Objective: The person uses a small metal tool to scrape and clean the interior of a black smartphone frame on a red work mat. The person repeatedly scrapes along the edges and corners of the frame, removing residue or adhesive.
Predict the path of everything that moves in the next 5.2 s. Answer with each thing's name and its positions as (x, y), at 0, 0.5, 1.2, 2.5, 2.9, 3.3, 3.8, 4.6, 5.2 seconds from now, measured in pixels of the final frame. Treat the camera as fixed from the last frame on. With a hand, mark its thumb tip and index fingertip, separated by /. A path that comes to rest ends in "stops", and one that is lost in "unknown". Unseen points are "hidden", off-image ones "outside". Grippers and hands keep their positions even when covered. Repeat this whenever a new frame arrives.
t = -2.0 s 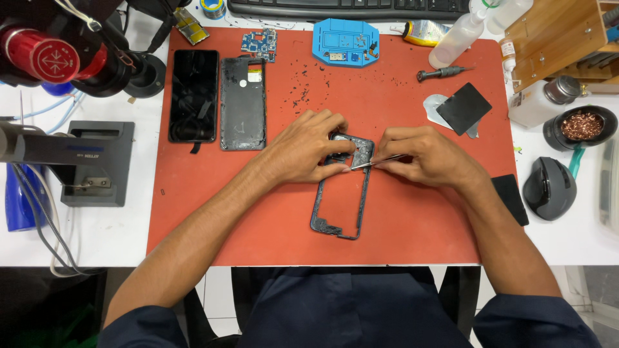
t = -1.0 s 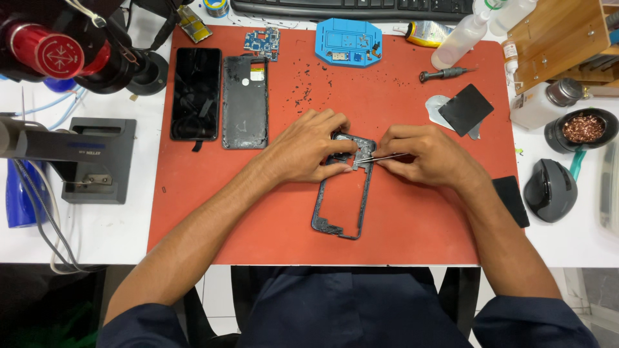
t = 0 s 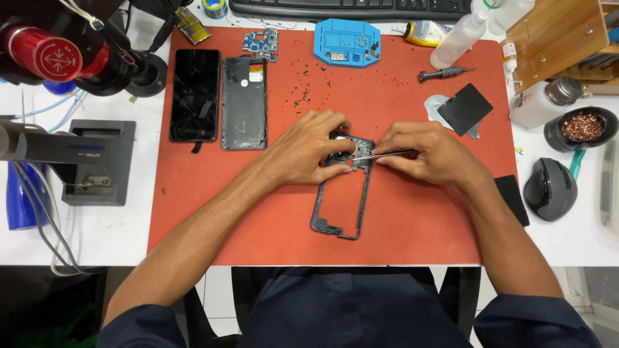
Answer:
black smartphone frame: (342, 187) (343, 187) (344, 186) (352, 189) (358, 187) stops
metal tweezers: (388, 154) (389, 151) (404, 149) (392, 152) (388, 145) stops
left hand: (348, 169)/(353, 152) (353, 152)/(350, 153) (329, 122)/(323, 120) (357, 172)/(348, 142) (355, 167)/(349, 136) stops
right hand: (379, 159)/(377, 157) (377, 154)/(374, 151) (395, 156)/(392, 148) (384, 156)/(387, 156) (379, 144)/(376, 145) (382, 147)/(378, 142) (377, 148)/(375, 142) (380, 149)/(382, 145) (383, 150)/(377, 141)

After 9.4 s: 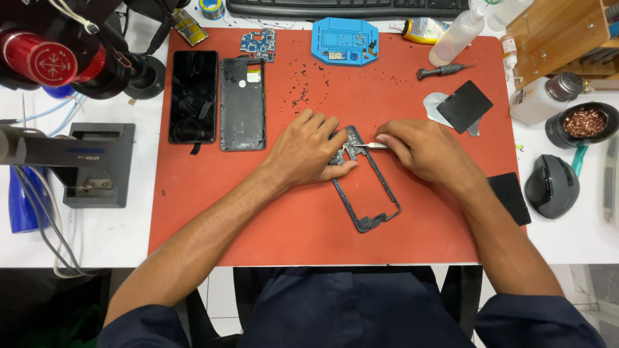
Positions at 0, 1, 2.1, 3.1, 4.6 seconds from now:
black smartphone frame: (359, 181) (358, 181) (358, 180) (358, 180) (345, 184)
right hand: (381, 137)/(380, 137) (384, 136)/(382, 134) (381, 139)/(385, 142) (379, 145)/(385, 138) (376, 150)/(376, 130)

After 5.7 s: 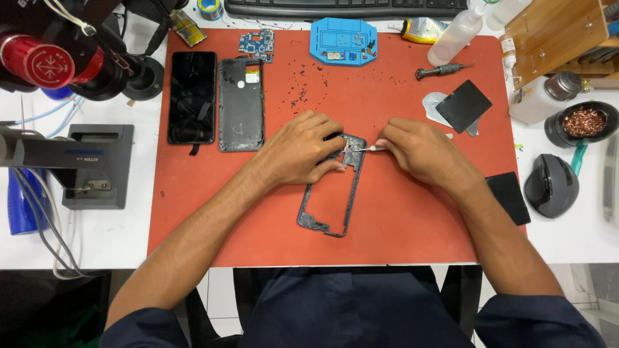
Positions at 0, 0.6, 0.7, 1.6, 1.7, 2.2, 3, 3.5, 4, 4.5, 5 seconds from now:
right hand: (377, 143)/(385, 145) (380, 156)/(382, 148) (379, 152)/(380, 145) (382, 145)/(384, 145) (382, 141)/(385, 144) (383, 152)/(386, 149) (385, 147)/(388, 149) (382, 148)/(386, 146) (378, 156)/(384, 145) (379, 141)/(383, 144) (375, 156)/(380, 146)

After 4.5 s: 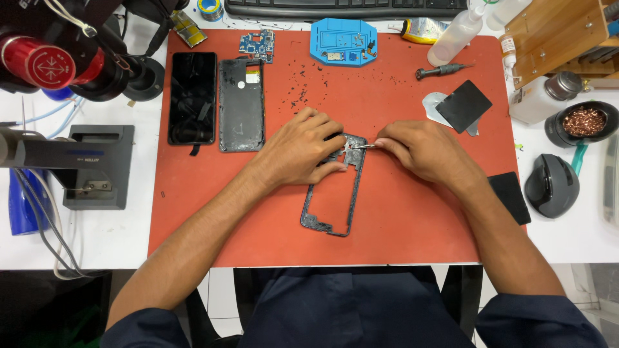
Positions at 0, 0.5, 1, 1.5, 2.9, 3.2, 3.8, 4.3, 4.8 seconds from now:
metal tweezers: (384, 145) (389, 147) (384, 146) (389, 147) (400, 151) (402, 153) (393, 132) (389, 145) (396, 147)
left hand: (344, 166)/(343, 145) (344, 167)/(340, 146) (345, 167)/(344, 144) (345, 166)/(343, 144) (354, 156)/(352, 151) (352, 164)/(348, 162) (317, 119)/(310, 122) (304, 105)/(300, 96) (350, 177)/(348, 142)
right hand: (379, 141)/(382, 144) (375, 156)/(380, 146) (378, 141)/(377, 142) (376, 154)/(382, 146) (364, 156)/(370, 157) (366, 162)/(382, 165) (375, 138)/(379, 127) (378, 153)/(375, 143) (379, 151)/(382, 149)

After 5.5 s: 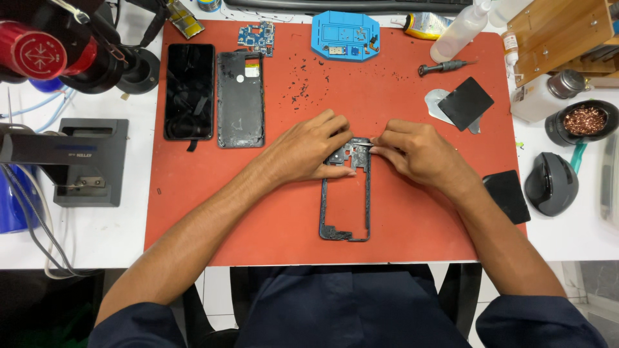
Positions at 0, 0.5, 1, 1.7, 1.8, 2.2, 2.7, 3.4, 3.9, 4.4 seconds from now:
right hand: (374, 148)/(379, 151) (377, 148)/(381, 151) (379, 151)/(383, 152) (382, 153)/(386, 153) stops

